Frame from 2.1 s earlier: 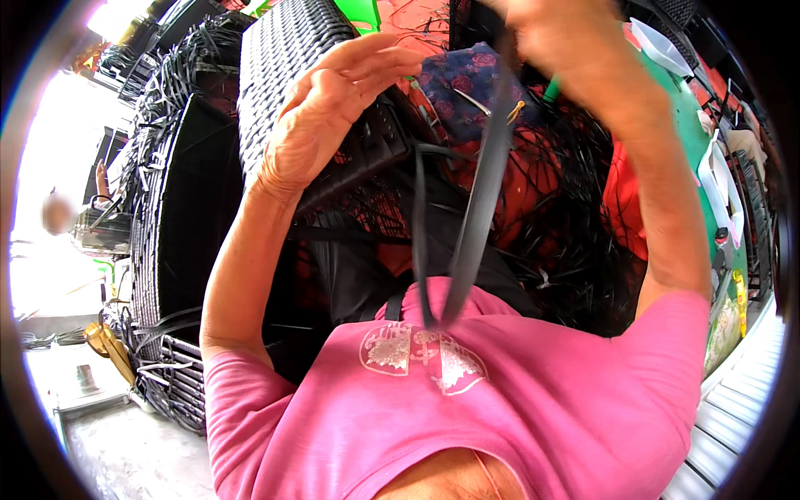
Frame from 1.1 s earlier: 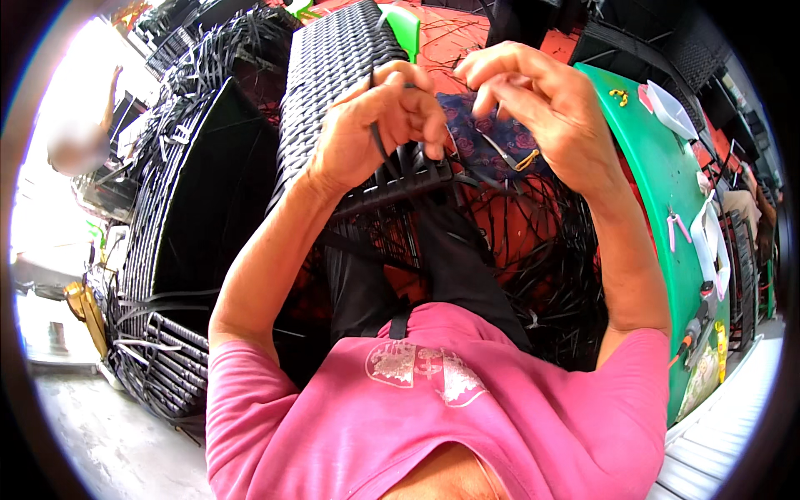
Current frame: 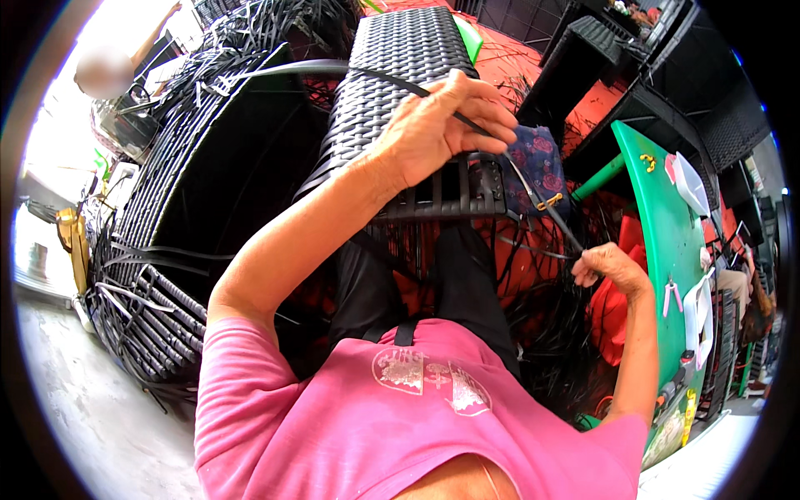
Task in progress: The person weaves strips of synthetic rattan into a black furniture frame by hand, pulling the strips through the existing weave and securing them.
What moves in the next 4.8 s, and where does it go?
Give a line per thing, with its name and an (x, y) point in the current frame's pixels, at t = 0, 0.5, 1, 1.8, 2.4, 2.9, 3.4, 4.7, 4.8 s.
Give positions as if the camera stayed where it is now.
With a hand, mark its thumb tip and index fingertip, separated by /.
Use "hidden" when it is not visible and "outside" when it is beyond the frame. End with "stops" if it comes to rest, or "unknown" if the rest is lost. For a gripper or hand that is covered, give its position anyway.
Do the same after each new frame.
black woven rattan furniture panel: (394, 81) (394, 81) (394, 81) (418, 102) (382, 98) stops
long black rattan strip: (519, 172) (453, 105) (388, 214) (536, 119) (537, 145) (529, 146) (499, 173) (471, 191) (472, 193)
left hand: (457, 68)/(501, 93) (522, 114)/(546, 141) (502, 95)/(539, 125) (436, 122)/(451, 78) (399, 153)/(412, 147) (415, 182)/(405, 173) (417, 187)/(418, 164) (420, 185)/(423, 174) (420, 186)/(423, 175)
right hand: (588, 243)/(582, 263) (399, 42)/(417, 80) (398, 190)/(372, 144) (546, 145)/(540, 131) (564, 174)/(550, 168) (549, 159)/(535, 158) (525, 177)/(545, 208) (505, 202)/(506, 198) (505, 206)/(506, 202)

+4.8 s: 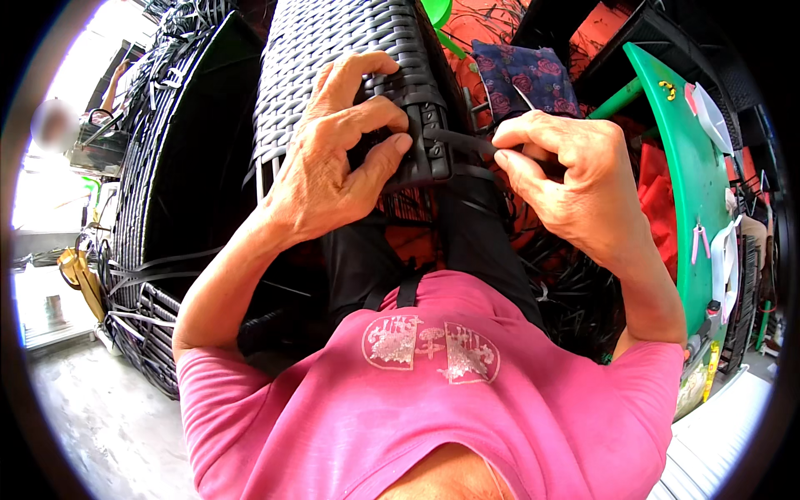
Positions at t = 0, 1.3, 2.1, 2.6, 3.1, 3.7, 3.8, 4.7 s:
black woven rattan furniture panel: (344, 40) (332, 31) (366, 40) (357, 40) (376, 41) (399, 31) (408, 27) (463, 20)
long black rattan strip: (465, 140) (414, 77) (437, 107) (375, 98) (406, 122) (385, 88) (390, 94) (440, 112)
left hand: (395, 140)/(397, 125) (394, 63)/(400, 60) (423, 125)/(430, 113) (364, 103)/(372, 99) (390, 138)/(399, 122) (383, 83)/(378, 93) (383, 83)/(380, 98) (429, 128)/(437, 110)
right hand: (512, 153)/(513, 149) (424, 97)/(409, 62) (451, 112)/(453, 100) (391, 109)/(386, 110) (427, 122)/(426, 109) (406, 106)/(394, 83) (398, 107)/(391, 95) (457, 111)/(456, 100)

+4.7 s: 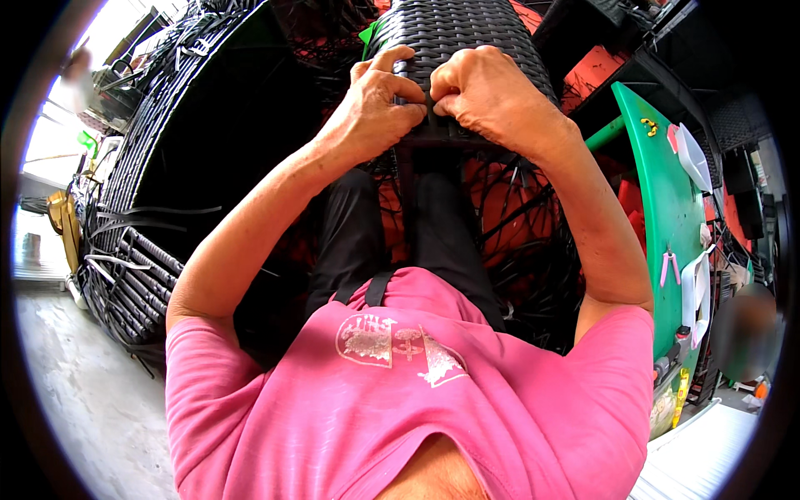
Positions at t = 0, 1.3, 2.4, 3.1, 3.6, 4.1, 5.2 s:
black woven rattan furniture panel: (456, 27) (479, 69) (472, 70) (482, 56) (480, 63) (492, 37) (462, 62)
long black rattan strip: (429, 104) (471, 105) (457, 109) (412, 108) (434, 105) (532, 117) (456, 102)
left hand: (418, 116)/(427, 104) (389, 93)/(370, 96) (363, 107)/(370, 95) (311, 90)/(304, 95) (367, 87)/(384, 58) (527, 110)/(535, 102) (313, 7)/(336, 26)
right hand: (443, 103)/(444, 95) (552, 166)/(568, 120) (602, 129)/(582, 120) (565, 125)/(562, 106) (560, 125)/(559, 117) (558, 129)/(558, 119) (525, 127)/(551, 102)

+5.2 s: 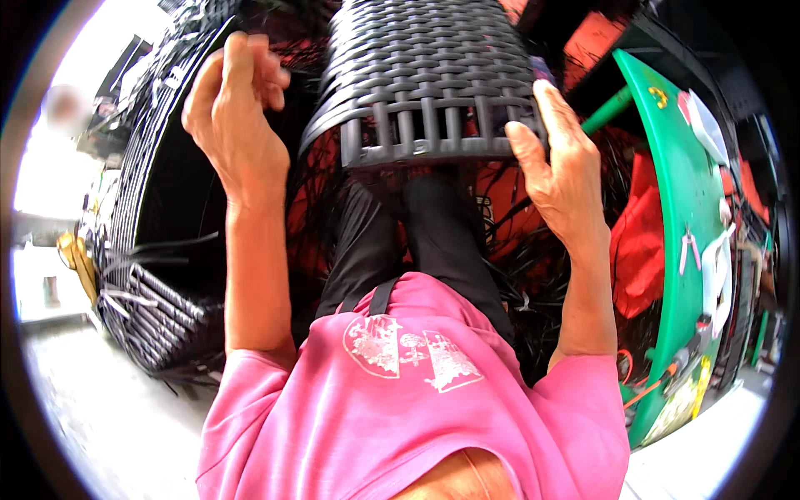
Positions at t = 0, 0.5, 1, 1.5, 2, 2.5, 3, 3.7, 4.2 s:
black woven rattan furniture panel: (431, 56) (411, 57) (422, 58) (423, 51) (428, 58) (416, 45) (412, 52) (396, 24) (319, 33)
long black rattan strip: (431, 104) (418, 102) (433, 104) (433, 105) (435, 107) (414, 105) (426, 106) (412, 109) hidden
left hand: (240, 40)/(273, 51) (319, 108)/(340, 128) (314, 109)/(342, 121) (326, 84)/(333, 87) (325, 91)/(344, 92) (291, 103)/(328, 97) (308, 102)/(326, 108) (296, 157)/(311, 209) (402, 109)/(397, 52)
right hand: (513, 125)/(543, 89) (536, 121)/(542, 83) (546, 121)/(547, 85) (537, 120)/(541, 86) (531, 92)/(527, 70) (515, 71)/(500, 95) (527, 80)/(506, 80) (520, 83)/(501, 80) (441, 83)/(403, 78)

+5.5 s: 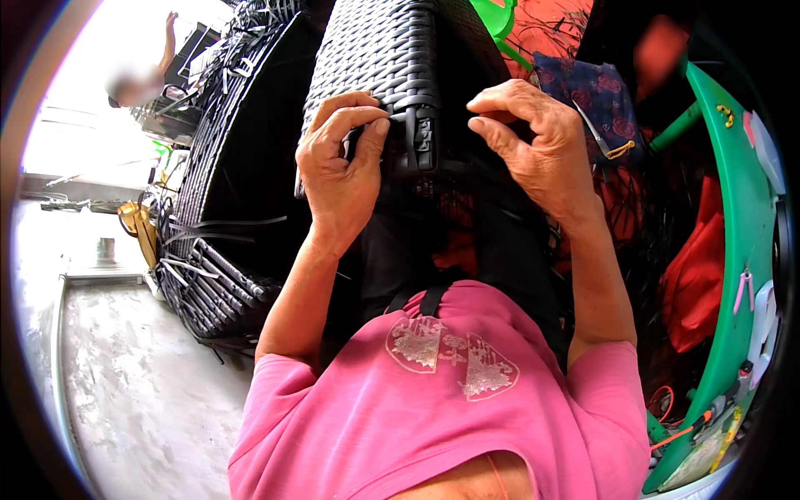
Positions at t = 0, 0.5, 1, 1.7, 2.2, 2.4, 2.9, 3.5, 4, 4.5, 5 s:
black woven rattan furniture panel: (381, 62) (364, 62) (363, 54) (379, 41) (388, 38) (380, 39) (368, 48) (365, 57) (367, 78) (384, 72) (396, 75)
long black rattan strip: (419, 114) (421, 111) (433, 106) (462, 96) (467, 89) (459, 88) (449, 96) (457, 97) (407, 111) (402, 114) (409, 115)
left hand: (384, 123)/(385, 112) (389, 125)/(395, 110) (409, 120)/(405, 112) (440, 100)/(436, 93) (446, 93)/(441, 86) (435, 89)/(429, 81) (428, 98)/(417, 94) (438, 93)/(425, 90) (315, 159)/(317, 163) (317, 157)/(340, 154) (322, 130)/(333, 132)
right hand: (474, 122)/(478, 104) (447, 118)/(453, 114) (451, 117)/(453, 109) (471, 100)/(479, 90) (478, 94)/(488, 89) (467, 87)/(482, 85) (474, 81)/(451, 104) (476, 81)/(458, 121) (495, 77)/(472, 92) (525, 81)/(501, 91) (524, 82)/(500, 91)

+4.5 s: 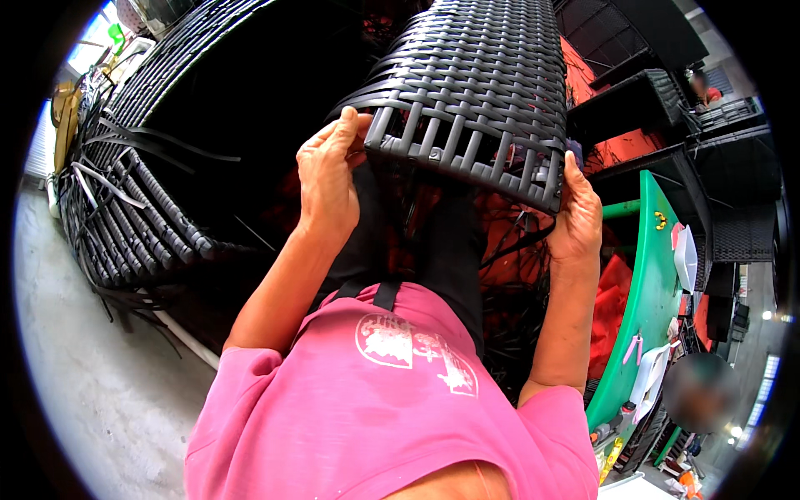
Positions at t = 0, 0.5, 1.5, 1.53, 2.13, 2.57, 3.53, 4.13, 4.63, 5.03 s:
black woven rattan furniture panel: (475, 77) (475, 85) (476, 90) (475, 86) (474, 91) (483, 78) (474, 80) (499, 91) (517, 94) (549, 81)
long black rattan strip: (465, 121) (462, 123) (464, 126) (465, 123) (464, 127) (462, 124) (449, 118) (473, 128) (496, 137) (515, 154)
left hand: (350, 110)/(369, 120) (357, 85)/(365, 93) (358, 81)/(362, 90) (359, 80)/(363, 89) (361, 79)/(363, 85) (354, 84)/(362, 90) (318, 81)/(336, 84) (343, 85)/(354, 88) (365, 90)/(372, 95) (543, 215)/(533, 225)
right hand: (571, 155)/(546, 150) (569, 155)/(545, 149) (568, 158)/(543, 150) (568, 157)/(543, 149) (566, 157)/(541, 150) (545, 167)/(522, 146) (520, 176)/(514, 170) (552, 185)/(534, 167) (560, 205)/(553, 205) (571, 210)/(572, 212)

